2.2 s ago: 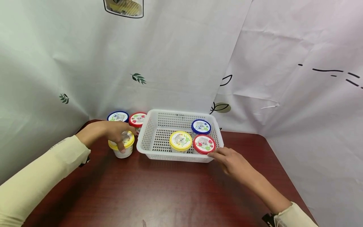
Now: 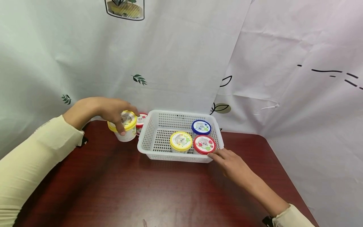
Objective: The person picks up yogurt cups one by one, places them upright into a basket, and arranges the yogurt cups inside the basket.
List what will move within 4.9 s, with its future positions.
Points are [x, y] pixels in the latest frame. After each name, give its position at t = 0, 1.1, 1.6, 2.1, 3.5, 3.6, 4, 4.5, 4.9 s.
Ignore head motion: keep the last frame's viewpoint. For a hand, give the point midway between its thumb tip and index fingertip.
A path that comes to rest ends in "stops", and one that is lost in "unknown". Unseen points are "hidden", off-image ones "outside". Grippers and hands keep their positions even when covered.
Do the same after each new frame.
yogurt cup with yellow lid: [124, 127] [142, 127] [147, 129] [149, 130] [155, 138] [155, 138] [156, 140] stops
left hand: [127, 126] [146, 128] [152, 130] [155, 132] [160, 139] [160, 140] [160, 142] stops

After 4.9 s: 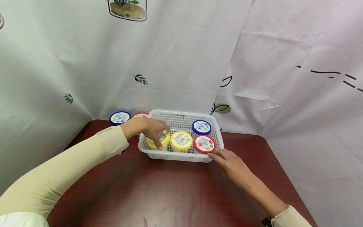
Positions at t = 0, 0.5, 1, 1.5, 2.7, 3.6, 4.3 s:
left hand: [164, 141] [164, 143] [164, 143] [165, 143] [166, 140] [152, 128] [140, 127]

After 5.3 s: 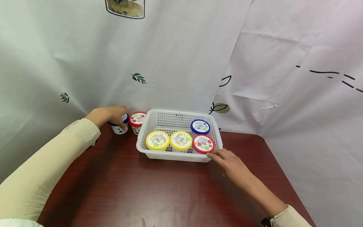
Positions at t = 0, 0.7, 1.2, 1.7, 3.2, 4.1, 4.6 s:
yogurt cup with blue lid: [119, 124] [119, 124] [120, 123] [120, 123] [117, 129] [113, 130] [117, 129]
left hand: [124, 122] [120, 121] [121, 121] [121, 120] [119, 125] [117, 127] [121, 127]

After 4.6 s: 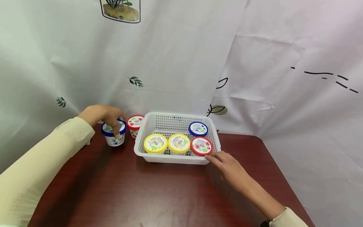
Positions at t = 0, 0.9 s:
yogurt cup with blue lid: [114, 133] [116, 123]
left hand: [118, 130] [120, 120]

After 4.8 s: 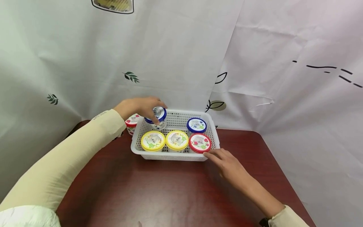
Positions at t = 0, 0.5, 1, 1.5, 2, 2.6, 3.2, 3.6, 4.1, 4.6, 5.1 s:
yogurt cup with blue lid: [157, 118] [161, 118] [166, 118] [168, 121] [170, 122] [173, 123] [174, 124] stops
left hand: [160, 116] [165, 115] [171, 115] [173, 117] unknown

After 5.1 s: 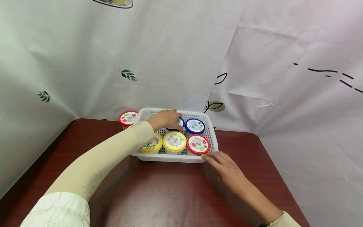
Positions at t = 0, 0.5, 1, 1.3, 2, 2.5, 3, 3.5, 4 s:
left hand: [180, 122] [176, 120] [163, 116] [158, 119] [144, 115] [134, 112] [130, 115] [131, 122] [131, 123]

